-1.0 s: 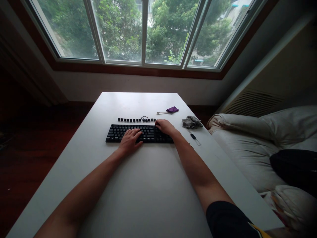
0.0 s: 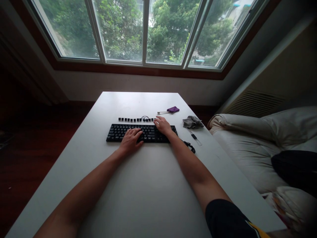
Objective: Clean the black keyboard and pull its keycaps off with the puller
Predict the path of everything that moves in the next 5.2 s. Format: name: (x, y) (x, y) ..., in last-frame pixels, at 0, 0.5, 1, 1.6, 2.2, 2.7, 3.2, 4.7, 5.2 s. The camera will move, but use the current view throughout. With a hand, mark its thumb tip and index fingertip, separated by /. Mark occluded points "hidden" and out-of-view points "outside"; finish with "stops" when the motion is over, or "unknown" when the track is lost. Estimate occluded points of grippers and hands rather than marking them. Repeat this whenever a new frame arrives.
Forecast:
right hand: (155, 122)/(154, 122) (154, 122)/(153, 124) (155, 121)/(154, 122) (154, 125)/(151, 125) (154, 125)/(149, 123) (154, 125)/(149, 124) (151, 124)/(150, 124) (152, 120)/(151, 118) (148, 121)/(148, 121)

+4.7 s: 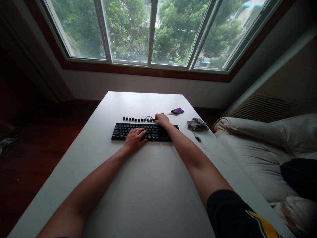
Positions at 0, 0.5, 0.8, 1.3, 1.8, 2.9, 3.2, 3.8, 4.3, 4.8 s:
right hand: (157, 121)/(156, 119) (154, 122)/(153, 122) (154, 124)/(153, 124) (154, 125)/(153, 124) (155, 118)/(157, 124) (153, 121)/(152, 121) (153, 121)/(152, 120) (154, 124)/(150, 123) stops

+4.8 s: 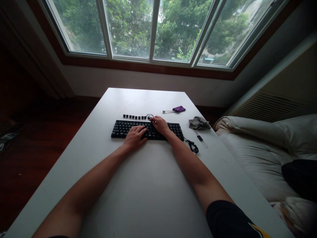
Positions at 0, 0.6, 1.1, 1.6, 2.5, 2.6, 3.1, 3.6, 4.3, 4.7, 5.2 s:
right hand: (153, 122)/(150, 121) (153, 122)/(150, 120) (153, 122)/(149, 120) (152, 119)/(152, 121) (153, 120)/(155, 123) (153, 120)/(155, 123) (152, 119)/(151, 117) (151, 118)/(151, 117) (150, 123)/(149, 122) (149, 123)/(148, 122) (144, 122)/(144, 112)

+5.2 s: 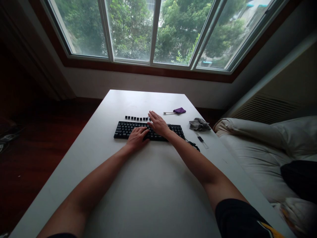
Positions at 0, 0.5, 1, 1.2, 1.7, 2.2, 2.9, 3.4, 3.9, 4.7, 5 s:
black keycap: (151, 119) (151, 119) (151, 119) (150, 118) (149, 118) (150, 117) (148, 118) (146, 122) stops
left hand: (148, 139)/(150, 130) (148, 137)/(149, 131) (125, 124)/(124, 122) (120, 122)/(121, 121) (119, 122)/(121, 120) (120, 123)/(122, 122) (120, 123)/(121, 122) (120, 123)/(122, 122) (120, 123)/(121, 122) stops
right hand: (147, 123)/(147, 114) (146, 128)/(145, 121) (152, 119)/(151, 118) (151, 120)/(150, 118) (152, 119)/(150, 119) (151, 120)/(150, 118) (149, 120)/(148, 118) (147, 123)/(145, 123) stops

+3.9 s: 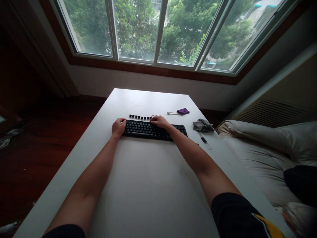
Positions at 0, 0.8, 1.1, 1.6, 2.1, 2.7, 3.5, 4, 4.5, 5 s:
right hand: (152, 123)/(150, 122) (151, 124)/(150, 122) (151, 124)/(150, 122) (151, 124)/(150, 123) (150, 120)/(150, 122) (148, 117)/(151, 121) (150, 120)/(150, 118) (149, 120)/(148, 120) (149, 124)/(148, 124) (149, 125)/(149, 125)

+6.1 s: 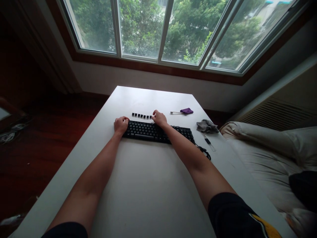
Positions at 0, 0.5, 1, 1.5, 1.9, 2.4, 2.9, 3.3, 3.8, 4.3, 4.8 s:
left hand: (127, 120)/(129, 120) (127, 120)/(129, 120) (127, 120)/(129, 120) (127, 120)/(129, 120) (127, 120)/(129, 120) (128, 121)/(129, 120) (128, 120)/(129, 120) (135, 118)/(136, 118) (151, 118)/(152, 116) (150, 116)/(151, 115) (149, 123)/(151, 124)
right hand: (152, 117)/(153, 115) (152, 118)/(151, 116) (151, 122)/(150, 122) (150, 124)/(149, 123) (150, 124)/(149, 123) (149, 114)/(151, 117) (148, 126)/(149, 127) (156, 134)/(156, 131) (155, 138)/(153, 135) (156, 137)/(154, 137) (156, 137)/(155, 138)

